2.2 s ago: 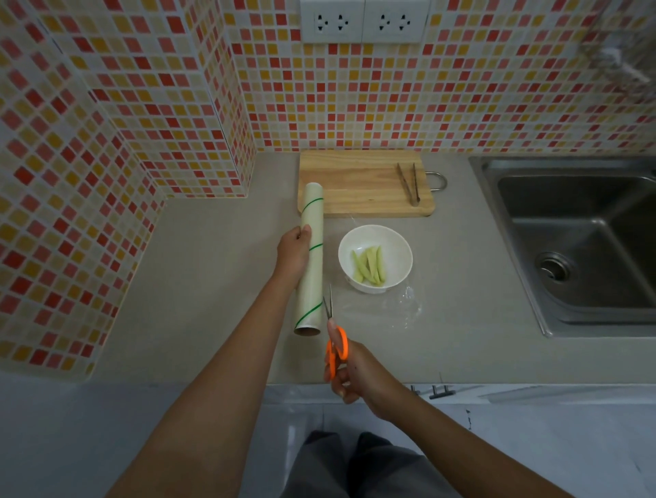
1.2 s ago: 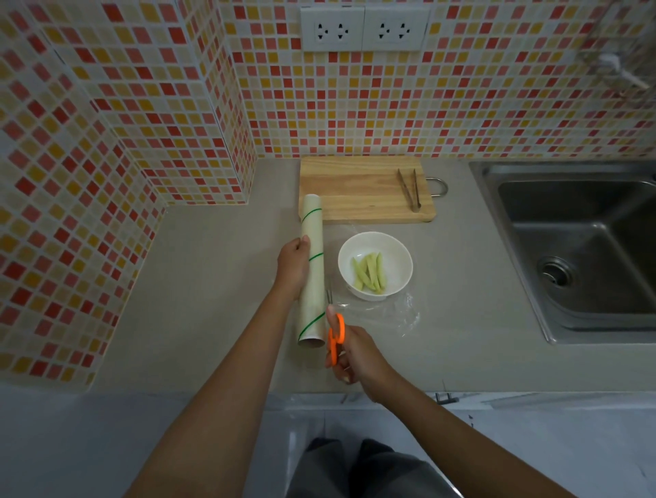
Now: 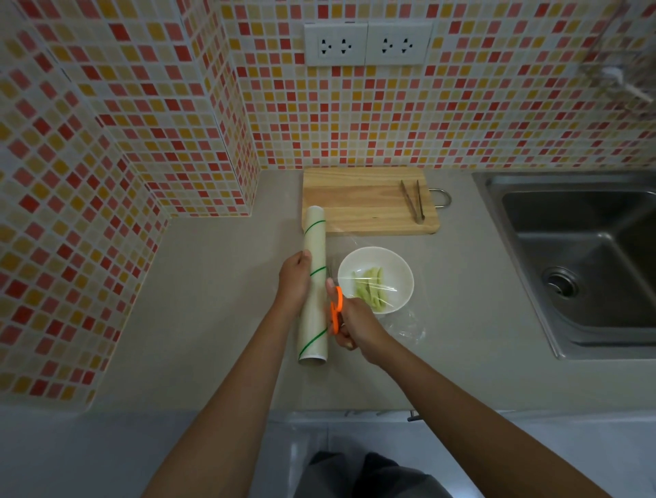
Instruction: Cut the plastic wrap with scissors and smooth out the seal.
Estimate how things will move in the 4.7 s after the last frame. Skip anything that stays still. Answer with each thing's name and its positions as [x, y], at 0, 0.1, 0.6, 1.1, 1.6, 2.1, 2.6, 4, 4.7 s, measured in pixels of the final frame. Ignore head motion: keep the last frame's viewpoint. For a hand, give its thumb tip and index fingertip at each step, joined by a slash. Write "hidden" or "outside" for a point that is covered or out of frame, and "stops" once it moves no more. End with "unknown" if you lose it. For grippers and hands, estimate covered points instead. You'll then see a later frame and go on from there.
plastic wrap roll with green stripe: [315, 280] [315, 280] [316, 283] [317, 282] [317, 283] [318, 284] [296, 294] [284, 309] [286, 307]
orange-handled scissors: [336, 303] [335, 298] [330, 274] [330, 256] [330, 231] [332, 210] [350, 173] [443, 292] [455, 258]
left hand: [306, 252]/[316, 267] [307, 252]/[316, 267] [308, 253]/[318, 266] [307, 253]/[319, 269] [307, 255]/[317, 270] [309, 253]/[323, 266] [297, 261]/[302, 273] [287, 280]/[263, 274] [346, 264]/[349, 271]
right hand: [328, 279]/[335, 320] [326, 277]/[333, 315] [324, 259]/[333, 301] [326, 246]/[332, 284] [328, 225]/[333, 261] [331, 211]/[335, 245] [347, 189]/[347, 209] [437, 263]/[435, 273] [408, 247]/[398, 244]

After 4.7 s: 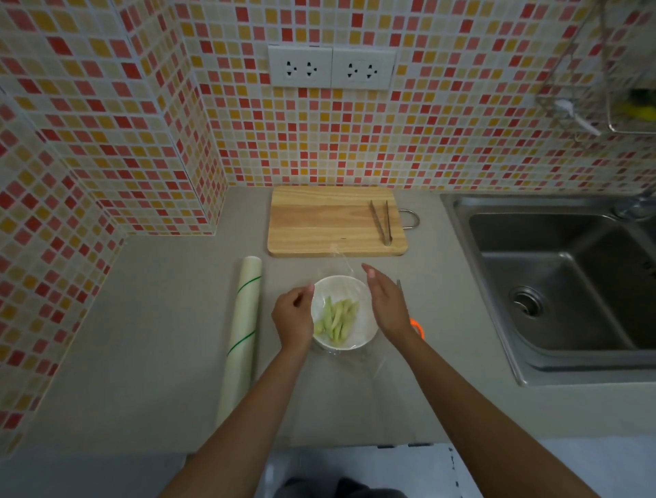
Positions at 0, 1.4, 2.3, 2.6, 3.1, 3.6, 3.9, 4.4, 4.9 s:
left hand: [309, 289]/[312, 296] [304, 285]/[296, 286] [313, 282]/[317, 271] [314, 283]/[318, 273] [314, 283]/[317, 272] [310, 283]/[318, 274] [309, 283]/[319, 275] [315, 278]/[320, 299] [320, 282]/[317, 299]
right hand: [371, 272]/[362, 269] [375, 282]/[360, 279] [359, 271]/[362, 267] [355, 278]/[352, 283] [384, 259]/[369, 262] [365, 275]/[347, 286] [367, 276]/[352, 274] [370, 280]/[354, 281] [370, 278]/[354, 283]

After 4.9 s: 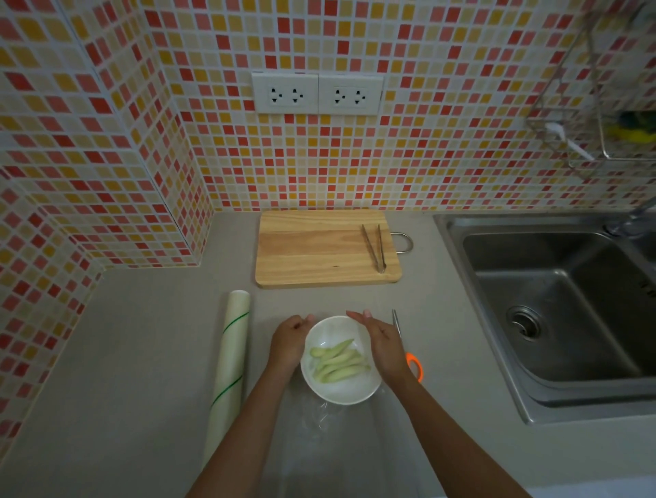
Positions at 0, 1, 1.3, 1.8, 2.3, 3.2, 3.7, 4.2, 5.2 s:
left hand: [311, 317]/[309, 336] [300, 305]/[319, 303] [290, 316]/[306, 305] [297, 303]/[315, 295] [287, 327]/[297, 311] [294, 331]/[298, 316] [306, 315]/[316, 304] [258, 343]/[269, 329] [303, 324]/[321, 327]
right hand: [364, 313]/[347, 317] [371, 314]/[343, 329] [362, 301]/[343, 308] [360, 319]/[347, 334] [341, 305]/[326, 317] [348, 306]/[328, 318] [340, 310]/[325, 330] [365, 324]/[348, 321] [360, 312]/[343, 328]

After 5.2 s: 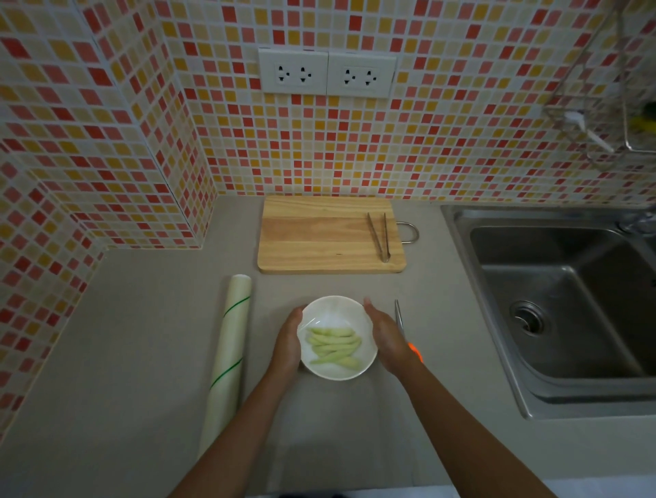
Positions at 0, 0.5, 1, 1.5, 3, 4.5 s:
white bowl of cucumber strips: [337, 338] [337, 338] [340, 338] [339, 340] [335, 325] [337, 321]
clear plastic wrap sheet: [337, 338] [337, 338] [340, 338] [339, 340] [335, 325] [337, 321]
left hand: [304, 310]/[321, 315] [293, 294]/[324, 307] [302, 298]/[323, 295] [296, 298]/[323, 300] [264, 278]/[288, 270] [280, 295]/[317, 299]
right hand: [362, 300]/[344, 316] [361, 297]/[343, 313] [360, 297]/[342, 303] [378, 280]/[348, 291] [396, 282]/[366, 283] [387, 296]/[360, 294]

